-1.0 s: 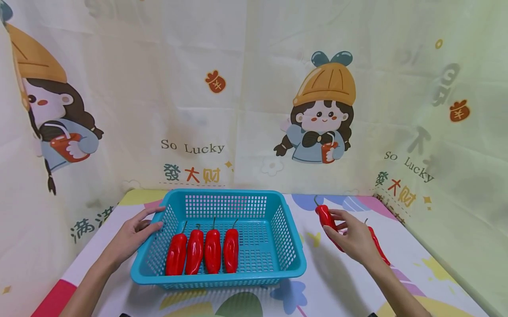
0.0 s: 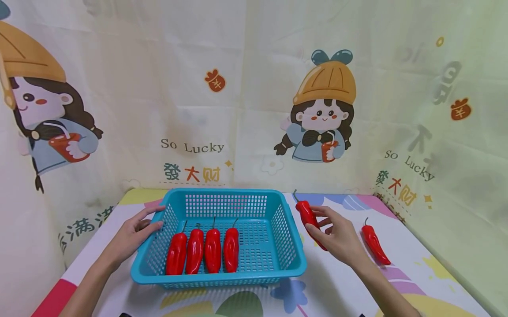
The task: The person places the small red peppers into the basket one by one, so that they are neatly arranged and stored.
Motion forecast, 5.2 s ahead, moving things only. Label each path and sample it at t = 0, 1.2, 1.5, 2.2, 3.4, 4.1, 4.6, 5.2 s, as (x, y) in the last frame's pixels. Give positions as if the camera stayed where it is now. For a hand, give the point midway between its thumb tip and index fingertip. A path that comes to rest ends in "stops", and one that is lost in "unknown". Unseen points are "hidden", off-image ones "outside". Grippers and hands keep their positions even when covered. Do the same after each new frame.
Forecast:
small red pepper: (310, 223) (285, 220) (277, 222) (263, 233) (247, 249) stops
right hand: (310, 221) (283, 217) (275, 220) (260, 229) (250, 241) (253, 227) (266, 224) (287, 223)

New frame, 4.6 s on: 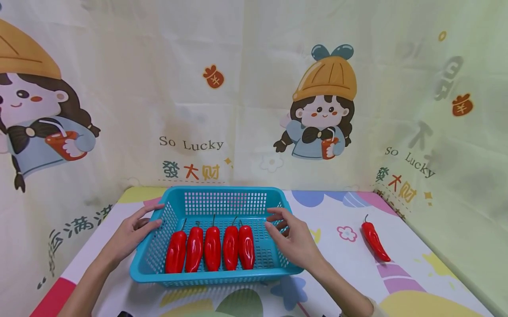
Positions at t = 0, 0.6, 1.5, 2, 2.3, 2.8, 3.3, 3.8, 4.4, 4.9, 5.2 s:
right hand: (266, 222) (287, 222) (308, 220) (321, 219) (329, 218) (338, 217) (346, 217) (353, 219) (365, 220) (369, 224) (369, 225)

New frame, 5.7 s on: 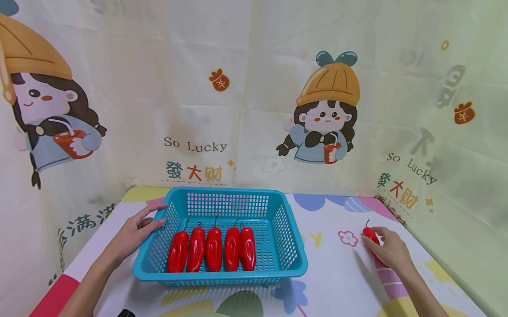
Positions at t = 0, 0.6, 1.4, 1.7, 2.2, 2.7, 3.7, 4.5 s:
small red pepper: (375, 246) (375, 245) (375, 245) (377, 244) (377, 241) (372, 235) (363, 227) (351, 223)
right hand: (371, 236) (370, 241) (371, 245) (374, 245) (379, 241) (375, 237) (365, 229) (353, 223)

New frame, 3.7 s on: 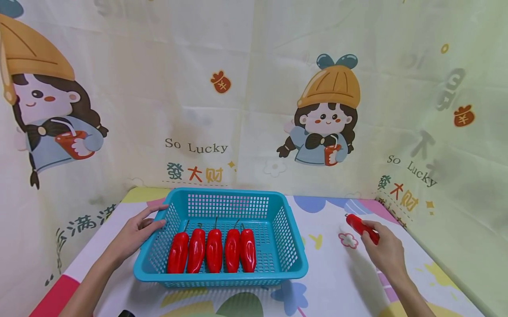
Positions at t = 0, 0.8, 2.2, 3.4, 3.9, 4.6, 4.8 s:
small red pepper: (364, 229) (352, 224) (328, 220) (299, 225) (288, 228) (281, 229) (278, 234)
right hand: (366, 231) (353, 225) (331, 223) (299, 230) (288, 234) (280, 234) (277, 236)

